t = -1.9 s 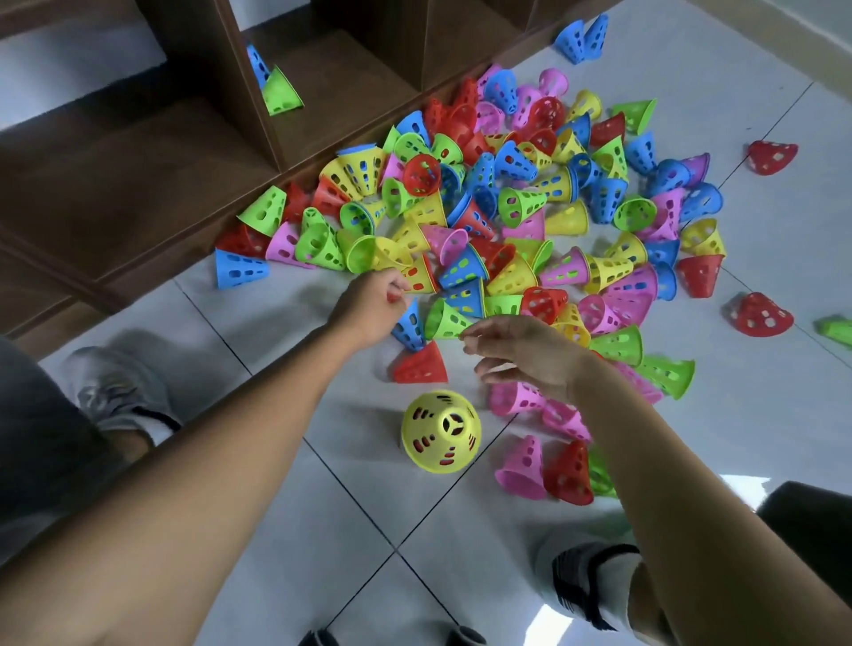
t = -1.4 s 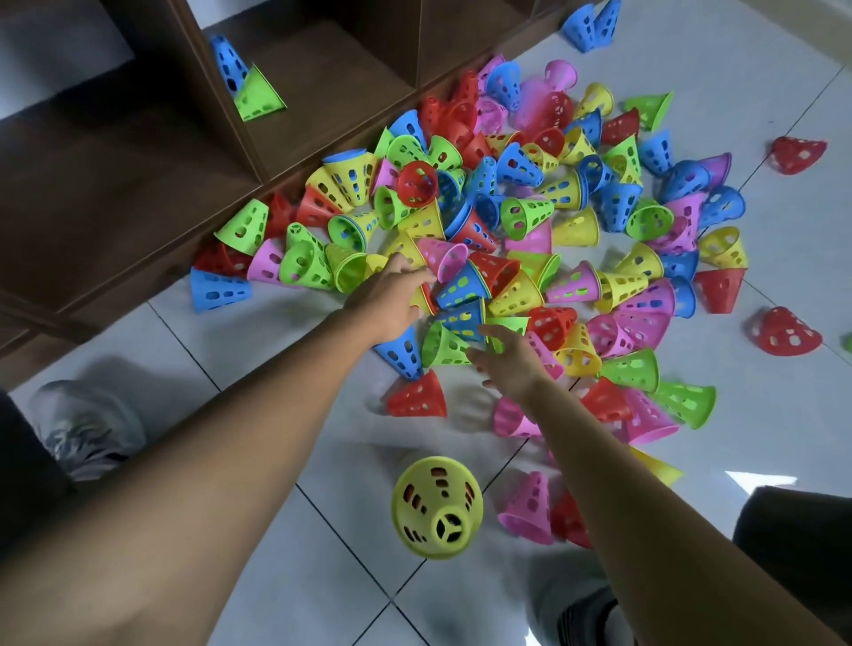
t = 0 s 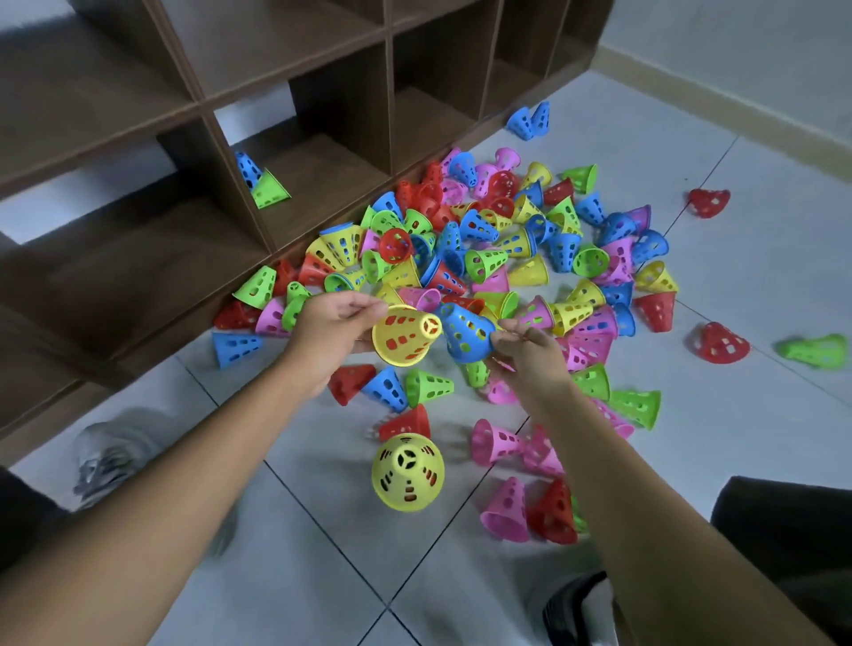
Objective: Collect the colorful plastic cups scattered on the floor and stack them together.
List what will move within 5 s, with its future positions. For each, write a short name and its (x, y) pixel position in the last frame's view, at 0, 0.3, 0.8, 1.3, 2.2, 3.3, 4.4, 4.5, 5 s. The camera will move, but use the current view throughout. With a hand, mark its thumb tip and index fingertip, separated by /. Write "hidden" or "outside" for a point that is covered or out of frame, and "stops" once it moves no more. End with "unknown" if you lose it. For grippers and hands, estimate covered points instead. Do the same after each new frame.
yellow cup with red inside: (405, 334) (428, 343) (412, 438) (406, 473) hidden hidden hidden hidden hidden
blue perforated cup: (466, 332) (490, 306) (479, 325) (422, 454) (412, 465) (412, 465) hidden hidden hidden
blue perforated cup: (386, 389) (386, 389) (386, 389) (386, 389) (386, 389) (444, 379) (395, 485) (395, 485) hidden
pink perforated cup: (506, 512) (506, 512) (506, 512) (506, 512) (506, 512) (516, 459) (426, 440) (424, 451) (416, 469)
left hand: (385, 310)/(387, 304) (408, 321)/(416, 314) (401, 405)/(405, 402) (373, 421)/(375, 419) (379, 407)/(381, 388) (404, 364)/(431, 341) (381, 415)/(387, 417) (378, 404)/(381, 403) (391, 401)/(380, 374)
right hand: (494, 338)/(496, 329) (517, 334)/(511, 310) (511, 347)/(490, 319) (459, 444)/(439, 416) (539, 471)/(535, 462) (534, 478)/(529, 477) (456, 439)/(435, 410) (451, 450)/(433, 420) (483, 438)/(473, 428)

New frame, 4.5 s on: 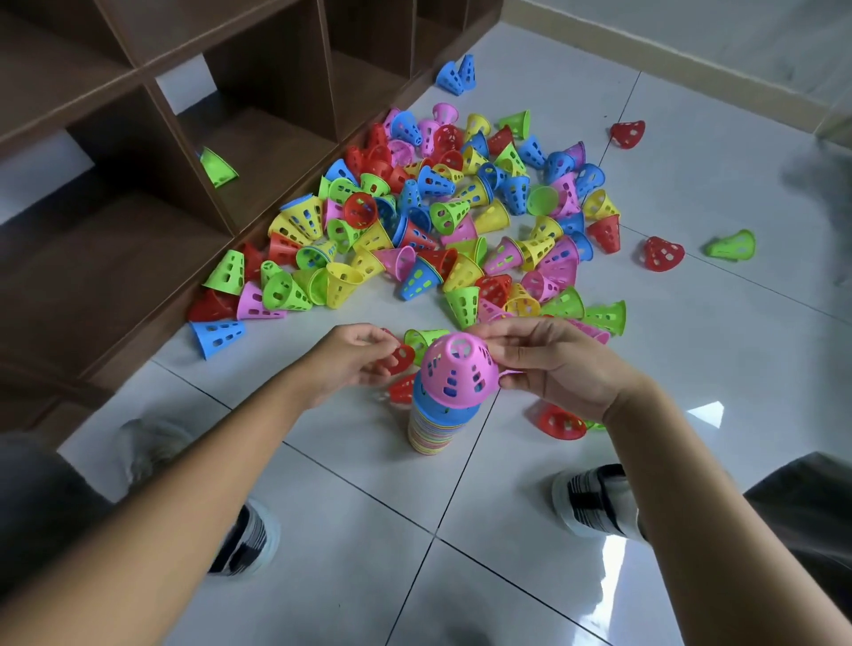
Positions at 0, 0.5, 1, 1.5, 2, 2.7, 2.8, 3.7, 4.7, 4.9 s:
pink perforated cup: (459, 370) (446, 397) (446, 397) (446, 397) (446, 397) (446, 397) (446, 397) hidden hidden hidden
red perforated cup: (395, 357) (395, 357) (377, 345) (414, 305) (469, 287) (462, 374) (459, 373) (446, 412) hidden hidden
pink perforated cup: (492, 371) (492, 371) (492, 371) (489, 368) (493, 328) (511, 280) (509, 276) (451, 368) (450, 397) (450, 397)
yellow perforated cup: (342, 282) (342, 282) (342, 282) (342, 282) hidden hidden hidden hidden (365, 324) (362, 329)
left hand: (397, 349)/(398, 349) (399, 352)/(379, 333) (366, 349)/(372, 344) (388, 311)/(393, 302) (422, 289)/(431, 272) (425, 357)/(444, 344) (426, 358)/(442, 344) (444, 364)/(457, 335) (379, 326)/(370, 318) (367, 328)/(359, 312)
right hand: (493, 354)/(466, 338) (501, 354)/(488, 349) (478, 397)/(482, 372) (477, 382)/(492, 365) (521, 345)/(507, 332) (537, 293)/(552, 276) (536, 291)/(556, 271) (505, 330)/(502, 311) (471, 332)/(476, 317) (447, 305)/(452, 291)

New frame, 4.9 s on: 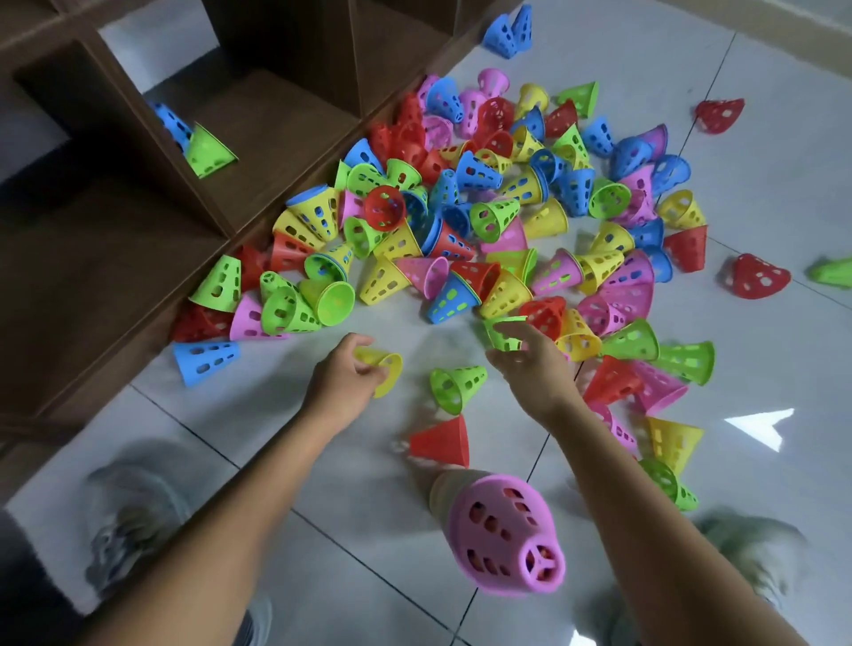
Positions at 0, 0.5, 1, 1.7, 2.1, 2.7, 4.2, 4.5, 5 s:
yellow perforated cup: (379, 369) (376, 378) (311, 356) (354, 382) (413, 347) (534, 523) (506, 535) stops
blue cup with green inside: (453, 298) (450, 296) (445, 322) (481, 326) (541, 478) (523, 552) hidden hidden hidden
left hand: (387, 372)/(377, 346) (379, 375)/(378, 364) (332, 383)/(332, 381) (340, 355)/(322, 358) (371, 345)/(374, 310) (487, 488)/(509, 421) (489, 439)/(493, 438) (453, 362)/(448, 364) (361, 313)/(332, 262)
right hand: (490, 349)/(496, 327) (454, 318)/(458, 296) (449, 327)/(447, 318) (523, 321)/(516, 299) (594, 435)/(528, 386) (569, 486)/(532, 457) (583, 350)/(575, 338) (531, 305)/(538, 283) (494, 271)/(516, 255)

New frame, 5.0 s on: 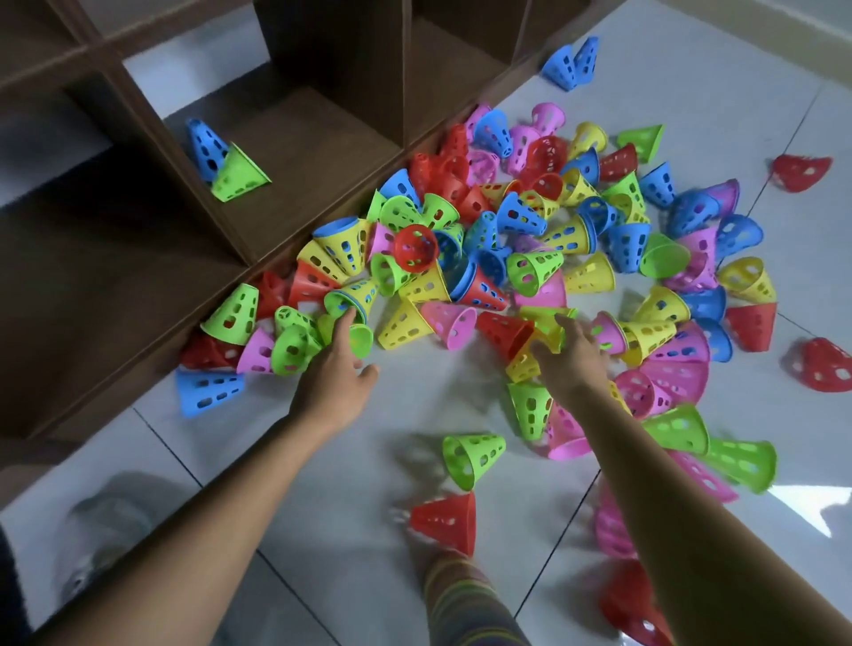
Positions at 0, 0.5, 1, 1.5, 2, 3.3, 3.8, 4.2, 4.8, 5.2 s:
tall stack of colorful cups: (467, 609) (467, 609) (467, 609) (467, 609) (467, 609) (476, 601) (449, 614) (365, 578) (156, 524) (17, 498)
yellow-green nested cup: (350, 337) (343, 339) (352, 359) (408, 390) (462, 491) outside outside (347, 625) (47, 534) outside
yellow cup with green inside: (546, 324) (542, 314) (538, 327) (582, 395) (566, 592) hidden hidden hidden hidden hidden
left hand: (375, 364)/(352, 306) (360, 353)/(338, 325) (345, 346)/(343, 344) (377, 403)/(369, 375) outside/(335, 501) outside outside outside/(317, 612) outside outside
right hand: (527, 335)/(553, 315) (524, 319)/(540, 304) (574, 327)/(565, 312) (668, 441)/(667, 404) outside outside outside outside/(331, 627) (80, 545)/(63, 545) outside

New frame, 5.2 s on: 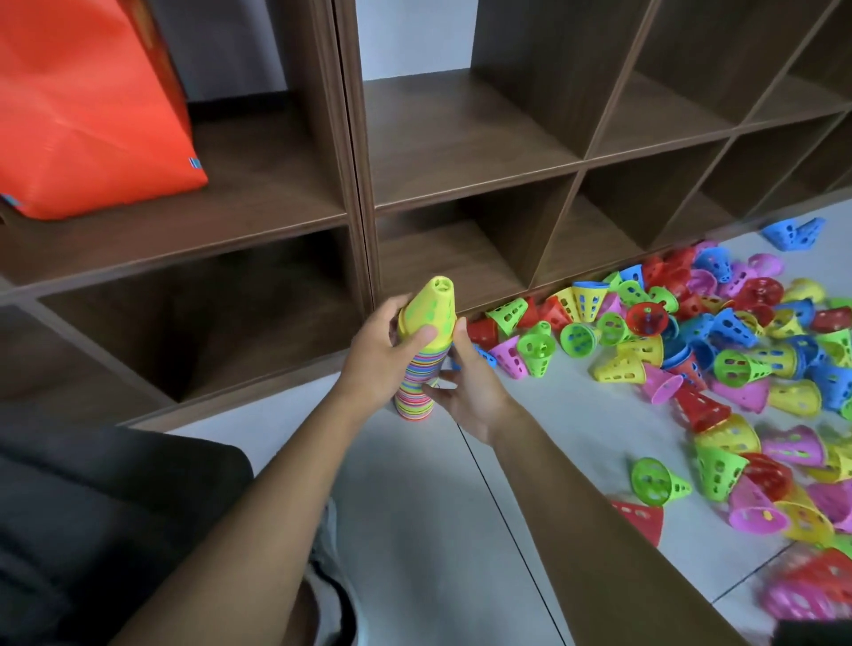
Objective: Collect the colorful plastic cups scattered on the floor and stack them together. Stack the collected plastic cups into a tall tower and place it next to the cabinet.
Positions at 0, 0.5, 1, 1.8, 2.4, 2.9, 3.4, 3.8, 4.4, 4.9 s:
tall stack of colorful cups: (422, 357) (390, 320) (521, 356) stops
yellow-green nested cup: (429, 312) (390, 279) (389, 280) (389, 280) (389, 280) (389, 280) (389, 280) (389, 280) hidden hidden
red perforated cup: (640, 519) (640, 519) (640, 519) (640, 519) (640, 519) (619, 492) (570, 461) (555, 453) hidden hidden
blue perforated cup: (482, 357) (482, 357) (482, 357) (482, 357) (482, 357) (480, 359) (472, 378) (556, 391) (568, 454) (570, 445)
left hand: (435, 328)/(420, 299) (395, 294)/(376, 275) (422, 332)/(410, 328) (583, 442)/(582, 427) (503, 349)/(502, 335) (471, 368)/(472, 347) (463, 391)/(459, 363) (565, 401)/(556, 379) (567, 471)/(575, 444) (564, 460)/(572, 433)
right hand: (456, 320)/(424, 334) (416, 302)/(389, 319) (480, 374)/(478, 382) (713, 530)/(710, 520) (654, 522)/(665, 502) (636, 495)/(648, 479) (587, 473)/(586, 465) (570, 472)/(574, 464) (599, 474)/(596, 462) (681, 434)/(692, 412)

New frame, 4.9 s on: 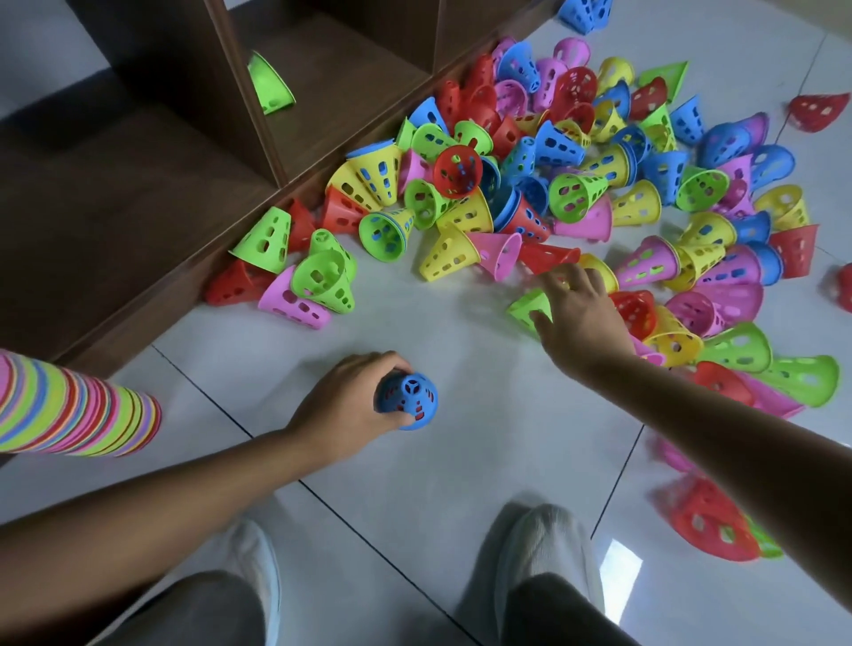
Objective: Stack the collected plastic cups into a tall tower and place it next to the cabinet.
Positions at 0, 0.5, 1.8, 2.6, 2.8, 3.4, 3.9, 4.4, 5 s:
green perforated cup: (530, 310) (516, 337) (409, 405) (409, 416) hidden hidden hidden hidden hidden
green perforated cup: (324, 280) (327, 279) (390, 358) (408, 392) (402, 404) (402, 404) (402, 404) hidden hidden
green perforated cup: (584, 334) (584, 334) (584, 334) (584, 334) (578, 337) (434, 341) (410, 382) (408, 403) (412, 415)
pink perforated cup: (292, 298) (292, 298) (292, 298) (292, 298) (292, 298) (295, 296) (302, 318) (392, 352) (403, 384)
left hand: (408, 419)/(406, 378) (335, 308)/(328, 264) (352, 361)/(362, 353) (375, 408)/(371, 403) (355, 397)/(357, 393) (290, 300)/(284, 276) (276, 317)/(274, 303) (349, 350)/(359, 335) (373, 392)/(373, 382)
right hand: (536, 311)/(541, 277) (531, 322)/(532, 318) (443, 410)/(437, 415) (593, 327)/(595, 301) (591, 326)/(589, 311) (476, 336)/(459, 348) (443, 396)/(431, 399) (436, 416)/(432, 410) (580, 393)/(592, 368)

